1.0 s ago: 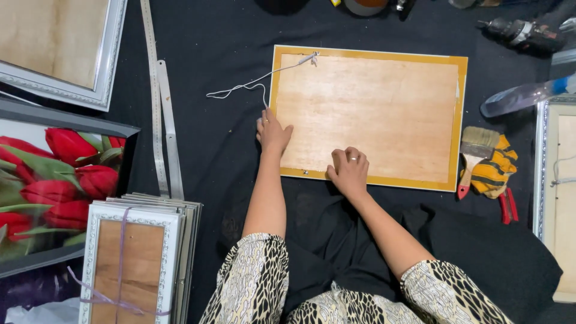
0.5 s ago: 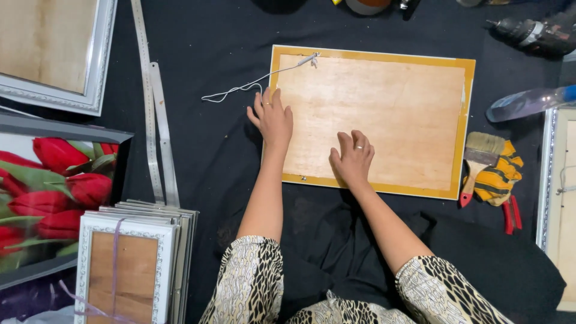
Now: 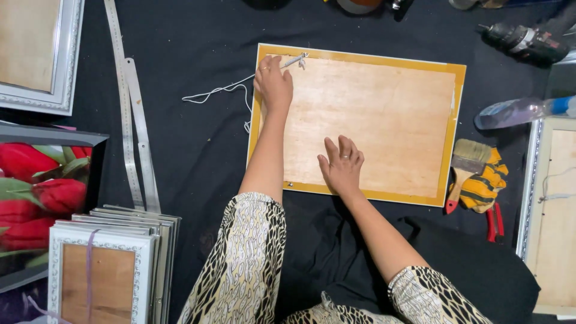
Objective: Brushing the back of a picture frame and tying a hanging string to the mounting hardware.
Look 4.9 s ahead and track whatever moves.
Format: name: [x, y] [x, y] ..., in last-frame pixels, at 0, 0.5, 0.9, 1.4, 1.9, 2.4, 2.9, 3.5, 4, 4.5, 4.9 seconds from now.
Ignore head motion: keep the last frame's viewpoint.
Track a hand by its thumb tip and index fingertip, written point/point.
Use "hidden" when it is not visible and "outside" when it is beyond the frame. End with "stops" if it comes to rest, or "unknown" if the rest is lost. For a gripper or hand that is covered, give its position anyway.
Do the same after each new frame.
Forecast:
yellow-edged picture frame with wooden backing and attached string: [356, 123] [356, 123] [351, 127] [356, 129] [351, 141] [266, 173] [249, 182] [331, 151] [365, 163] [357, 145] [360, 145]
left hand: [284, 72]/[280, 58] [247, 129]/[238, 127] [256, 140]/[235, 143] [271, 147]/[258, 146] [266, 175]/[257, 175] [214, 239]/[206, 231] [237, 264]/[230, 255] [390, 267]/[375, 239] [448, 259]/[438, 245] [264, 126]/[249, 112] [289, 123]/[272, 125]
right hand: [320, 156]/[325, 138] [340, 153]/[340, 149] [340, 188]/[339, 190] [367, 181]/[356, 188] [370, 194]/[375, 193] [329, 190]/[334, 186] [321, 173]/[328, 172] [343, 212]/[341, 192] [335, 229]/[325, 209] [328, 225]/[321, 204] [341, 226]/[339, 204]

